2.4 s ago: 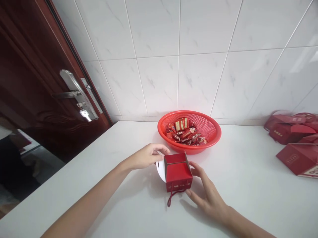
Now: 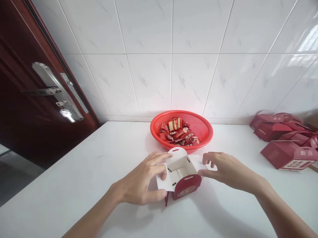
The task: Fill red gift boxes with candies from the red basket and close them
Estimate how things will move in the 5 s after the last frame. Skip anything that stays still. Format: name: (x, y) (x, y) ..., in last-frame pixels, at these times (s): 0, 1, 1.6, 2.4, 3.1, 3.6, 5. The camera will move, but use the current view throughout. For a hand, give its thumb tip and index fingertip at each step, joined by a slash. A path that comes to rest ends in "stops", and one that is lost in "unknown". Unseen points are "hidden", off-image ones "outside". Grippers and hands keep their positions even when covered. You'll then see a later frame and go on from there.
red gift box with white interior and cord handles: (182, 176) (168, 186) (166, 181) stops
left hand: (163, 191)/(162, 185) (166, 216)/(161, 159) (156, 184)/(159, 154) (176, 137)/(173, 133) (175, 140)/(177, 133) (174, 138)/(179, 132) (181, 125)/(178, 123)
right hand: (199, 168)/(205, 169) (179, 190)/(183, 188) (188, 150)/(194, 168) (179, 162)/(190, 170) (179, 161)/(188, 171) (178, 164)/(188, 171) (179, 165)/(189, 169)

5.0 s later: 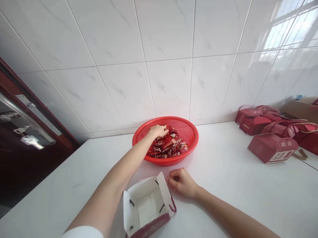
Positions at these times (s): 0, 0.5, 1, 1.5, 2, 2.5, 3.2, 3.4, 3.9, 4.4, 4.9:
bunch of red and white wrapped candies: hidden hidden hidden (167, 136) (166, 136) (162, 146) (165, 139) (165, 135) (163, 132) (165, 132) (166, 131)
red, white and yellow candy packet: hidden (161, 128) (166, 130) hidden hidden hidden hidden hidden (157, 134) stops
left hand: (168, 132)/(165, 131) (161, 125)/(159, 125) (165, 125)/(164, 125) (170, 134)/(163, 133) (167, 131)/(163, 136) (165, 139)/(165, 138) (167, 142)/(165, 132) (165, 139)/(161, 129) stops
right hand: (167, 180)/(178, 183) (168, 179)/(178, 183) (168, 179)/(178, 182) (168, 180)/(178, 182) (169, 169)/(177, 183) (161, 136)/(167, 138) (168, 127)/(174, 134) (168, 126)/(170, 132) (166, 127)/(168, 132) (162, 133)/(164, 132) (165, 131)/(166, 130)

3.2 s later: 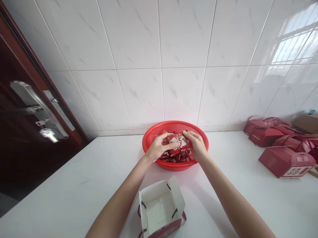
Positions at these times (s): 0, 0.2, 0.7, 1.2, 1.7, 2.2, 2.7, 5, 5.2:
bunch of red and white wrapped candies: (178, 142) (177, 138) (176, 136) (178, 135) (178, 134) (194, 132) stops
left hand: (180, 145)/(176, 136) (178, 142)/(173, 133) (178, 141)/(173, 135) (178, 141)/(173, 135) (178, 141)/(173, 133) (180, 160)/(184, 158) (175, 164)/(183, 154) (173, 160)/(171, 157) (171, 159)/(171, 157)
right hand: (182, 130)/(186, 138) (182, 130)/(183, 136) (180, 131)/(180, 136) (176, 137)/(176, 135) (179, 134)/(179, 134) (194, 129)/(195, 129) stops

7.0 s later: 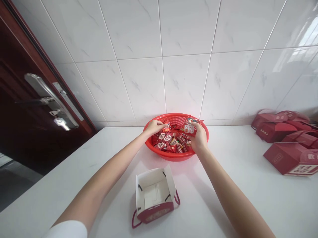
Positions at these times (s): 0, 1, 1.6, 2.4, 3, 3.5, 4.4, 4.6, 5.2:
red, white and yellow candy packet: (166, 127) hidden hidden hidden hidden (166, 126) (160, 124) stops
small red and white wrapped candy: (168, 138) (174, 122) (173, 122) (175, 130) (174, 130) (177, 128) stops
left hand: (170, 126)/(164, 131) (178, 122)/(174, 124) (176, 122)/(175, 121) (179, 125)/(178, 126) (178, 122)/(177, 125) (160, 141)/(160, 138) (164, 121)/(165, 123) (165, 127)/(166, 123) (163, 128)/(164, 119)

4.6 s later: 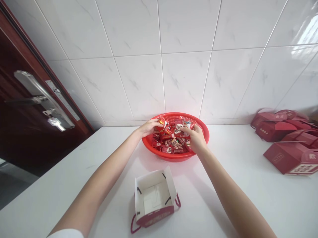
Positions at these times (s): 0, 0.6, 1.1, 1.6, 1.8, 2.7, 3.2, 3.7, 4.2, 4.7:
small red wrapped candy: hidden hidden hidden hidden hidden (164, 128) (163, 125) (167, 125) (171, 127) (172, 127)
left hand: (164, 126)/(165, 122) (162, 127)/(163, 119) (166, 137)/(165, 138) (164, 155)/(163, 153) (163, 156)/(162, 152) (171, 135)/(170, 133) (170, 132)/(169, 126) (174, 129)/(174, 123) (180, 133)/(176, 129) (179, 131)/(176, 129)

